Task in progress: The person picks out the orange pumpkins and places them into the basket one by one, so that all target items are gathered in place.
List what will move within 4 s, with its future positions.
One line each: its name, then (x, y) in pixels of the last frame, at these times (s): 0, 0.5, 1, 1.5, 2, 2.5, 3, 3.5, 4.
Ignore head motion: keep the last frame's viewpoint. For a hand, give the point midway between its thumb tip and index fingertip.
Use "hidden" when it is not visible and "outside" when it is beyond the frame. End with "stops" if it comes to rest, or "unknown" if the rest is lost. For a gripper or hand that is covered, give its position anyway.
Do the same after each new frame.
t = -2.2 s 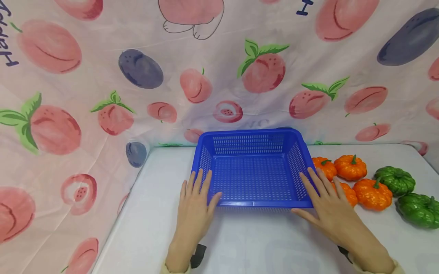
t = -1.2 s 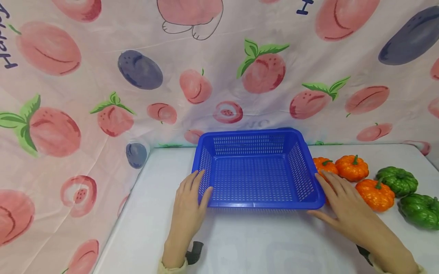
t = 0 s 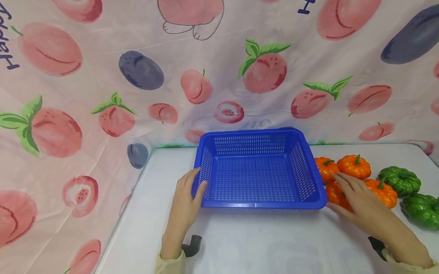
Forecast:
orange pumpkin: (339, 196) (339, 196) (339, 196) (339, 196) (340, 195) (340, 194) (341, 190) (343, 183) (342, 178)
right hand: (329, 189) (330, 190) (332, 192) (332, 192) (333, 192) (333, 192) (336, 188) (336, 182) (334, 177)

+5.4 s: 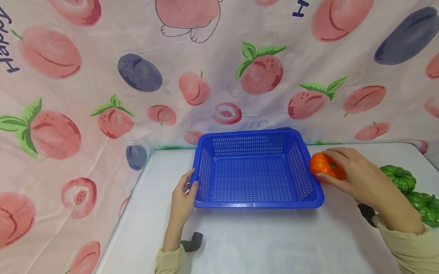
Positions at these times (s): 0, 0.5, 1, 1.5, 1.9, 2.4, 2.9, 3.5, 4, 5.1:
orange pumpkin: (327, 167) (320, 165) (314, 163) (307, 162) (301, 161) (293, 160) (286, 160) (280, 159) (274, 159) (261, 161)
right hand: (320, 166) (313, 164) (306, 162) (300, 161) (295, 161) (287, 160) (280, 159) (275, 158) (269, 158) (256, 161)

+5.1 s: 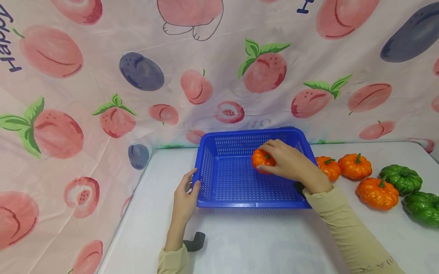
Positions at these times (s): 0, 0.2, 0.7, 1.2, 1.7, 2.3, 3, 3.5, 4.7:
orange pumpkin: (264, 161) (261, 161) (256, 162) (253, 162) (249, 161) (246, 160) (245, 160) (244, 160) (241, 162)
right hand: (259, 160) (256, 161) (252, 161) (248, 161) (244, 160) (241, 159) (240, 159) (239, 160) (236, 156)

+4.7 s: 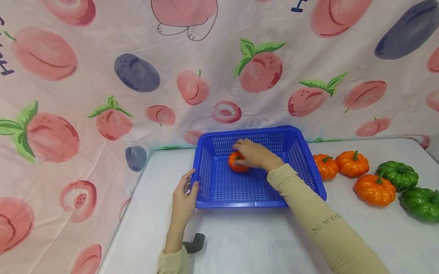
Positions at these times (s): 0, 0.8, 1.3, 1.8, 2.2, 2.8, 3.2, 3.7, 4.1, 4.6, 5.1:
right hand: (234, 156) (240, 152) (244, 151) (252, 149) (259, 149) (272, 150) (280, 151) (289, 151) (296, 152) (303, 154) (310, 154)

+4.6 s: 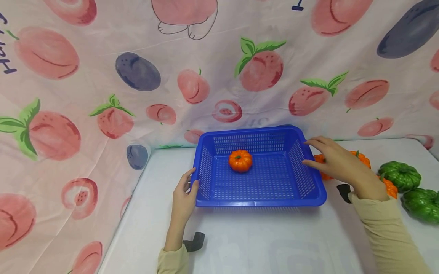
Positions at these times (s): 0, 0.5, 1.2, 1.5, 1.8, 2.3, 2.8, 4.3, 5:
orange pumpkin: (326, 167) (326, 167) (326, 167) (326, 167) (326, 167) (326, 166) (326, 166) (326, 159) (326, 155)
right hand: (304, 153) (310, 154) (318, 155) (319, 157) (320, 159) (320, 160) (320, 161) (322, 157) (323, 153)

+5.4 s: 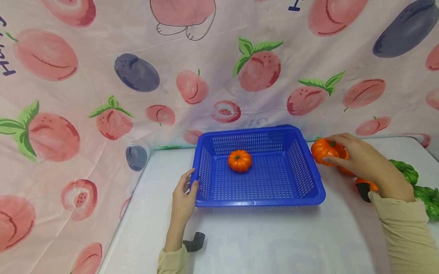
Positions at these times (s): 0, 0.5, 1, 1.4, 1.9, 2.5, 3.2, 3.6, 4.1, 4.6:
orange pumpkin: (325, 151) (326, 149) (323, 148) (318, 147) (312, 147) (305, 146) (294, 148) (287, 150) (280, 151) (275, 153)
right hand: (323, 150) (323, 148) (320, 147) (315, 147) (308, 146) (301, 146) (290, 147) (283, 148) (277, 150) (272, 152)

